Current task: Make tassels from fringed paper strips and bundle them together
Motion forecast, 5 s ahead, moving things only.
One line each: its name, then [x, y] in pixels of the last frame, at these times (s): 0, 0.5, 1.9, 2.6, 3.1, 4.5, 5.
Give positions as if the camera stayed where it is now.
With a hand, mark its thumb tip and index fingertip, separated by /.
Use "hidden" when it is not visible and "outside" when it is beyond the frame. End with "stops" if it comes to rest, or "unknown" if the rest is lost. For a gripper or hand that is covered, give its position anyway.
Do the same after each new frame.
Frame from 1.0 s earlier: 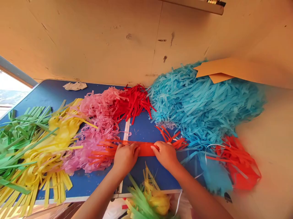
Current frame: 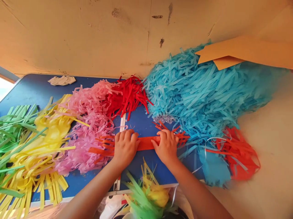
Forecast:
left hand: [138, 139]/[136, 137] [137, 148]/[141, 144] [137, 140]/[140, 138] [139, 140]/[139, 141] [135, 140]/[135, 141] [141, 138]/[142, 140] [136, 141]/[135, 144]
right hand: [155, 138]/[157, 134] [156, 146]/[150, 142] [153, 136]/[152, 136] [148, 140]/[149, 140] [153, 136]/[155, 137] [146, 138]/[147, 137] [155, 137]/[156, 138]

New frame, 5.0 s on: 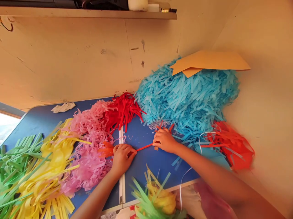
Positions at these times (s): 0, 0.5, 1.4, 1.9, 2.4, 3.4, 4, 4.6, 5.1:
orange fringed paper strip: [144, 148] [145, 147] [169, 196] [159, 204] [130, 186] [158, 182] [157, 188] [147, 191] [157, 192]
white ribbon string: [200, 143] [200, 143] [200, 143] [200, 143] [182, 171] [195, 171] [195, 170] [196, 172] [197, 168]
left hand: [136, 150]/[135, 153] [138, 149]/[142, 148] [133, 177]/[142, 177] [153, 182]/[161, 180] [128, 168]/[128, 168] [160, 176]/[164, 180] [167, 181]/[165, 178] [163, 192]/[170, 194] [168, 192]/[168, 193]
right hand: [153, 143]/[154, 144] [153, 142]/[154, 142] [141, 182]/[145, 180] [157, 180]/[157, 173] [181, 162]/[178, 161] [168, 174]/[168, 173] [168, 180]/[168, 179] [170, 187]/[168, 190] [180, 181]/[177, 180]

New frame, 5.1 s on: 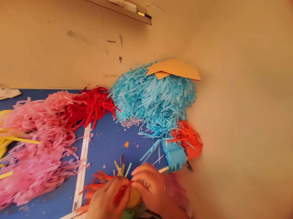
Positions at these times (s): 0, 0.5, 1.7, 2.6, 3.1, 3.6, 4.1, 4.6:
orange fringed paper strip: [114, 189] hidden [119, 198] [118, 194] [115, 204] [103, 180] stops
white ribbon string: [158, 161] [165, 152] [130, 166] [139, 176] [184, 125] stops
right hand: [140, 174]/[138, 173] [173, 136]/[172, 138] [130, 183]/[125, 188] [149, 168]/[150, 172] [193, 124]/[195, 116] [121, 142]/[116, 140] [93, 106]/[91, 105] [98, 109]/[97, 108]

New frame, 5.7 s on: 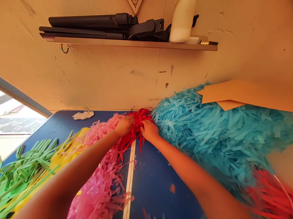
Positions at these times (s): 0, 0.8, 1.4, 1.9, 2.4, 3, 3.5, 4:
red fringed paper strip: hidden hidden hidden hidden hidden hidden [114, 115] [69, 101]
left hand: [133, 123]/[134, 126] [131, 124]/[133, 126] [130, 123]/[134, 124] [130, 123]/[133, 123] [129, 118]/[131, 115] [130, 126]/[130, 125] [97, 105]/[97, 102] [70, 113]/[77, 111]
right hand: [141, 127]/[141, 123] [138, 128]/[139, 126] [141, 126]/[140, 126] [139, 125]/[140, 127] [135, 131]/[133, 130] [138, 133]/[135, 126] [134, 135]/[134, 132] [144, 179]/[143, 177]

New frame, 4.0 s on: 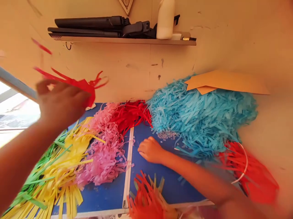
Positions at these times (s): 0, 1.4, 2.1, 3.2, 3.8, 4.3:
red fringed paper strip: [80, 88] [126, 151] [155, 161] [157, 159] stops
left hand: [81, 96]/[86, 96] [108, 165]/[127, 151] [143, 168]/[155, 161] [148, 157]/[147, 160] [147, 157]/[146, 155] [148, 164]/[152, 161]
right hand: [140, 152]/[140, 151] [111, 161]/[111, 144] [163, 174]/[158, 164] [167, 156]/[167, 159] [166, 155]/[168, 156] [168, 164]/[161, 160]

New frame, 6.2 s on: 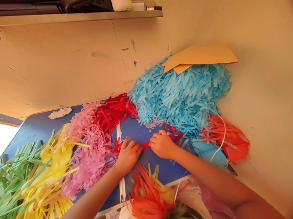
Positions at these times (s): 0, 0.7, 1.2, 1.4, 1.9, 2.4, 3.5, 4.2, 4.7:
red fringed paper strip: [145, 145] [144, 145] [145, 144] [145, 143] [143, 143] [142, 143] [149, 142] [142, 149] [123, 218]
left hand: [139, 150]/[143, 149] [136, 148]/[139, 149] [136, 145]/[135, 149] [137, 145]/[136, 146] [142, 147]/[142, 146] [141, 145]/[142, 146] [140, 145]/[144, 144] [127, 146]/[133, 144] [113, 195]/[119, 187]
right hand: [152, 143]/[153, 145] [151, 143]/[153, 145] [153, 138]/[156, 140] [153, 138]/[156, 139] [146, 141]/[148, 143] [145, 143]/[146, 144] [154, 138]/[156, 137] [134, 142]/[135, 147] [117, 196]/[127, 187]

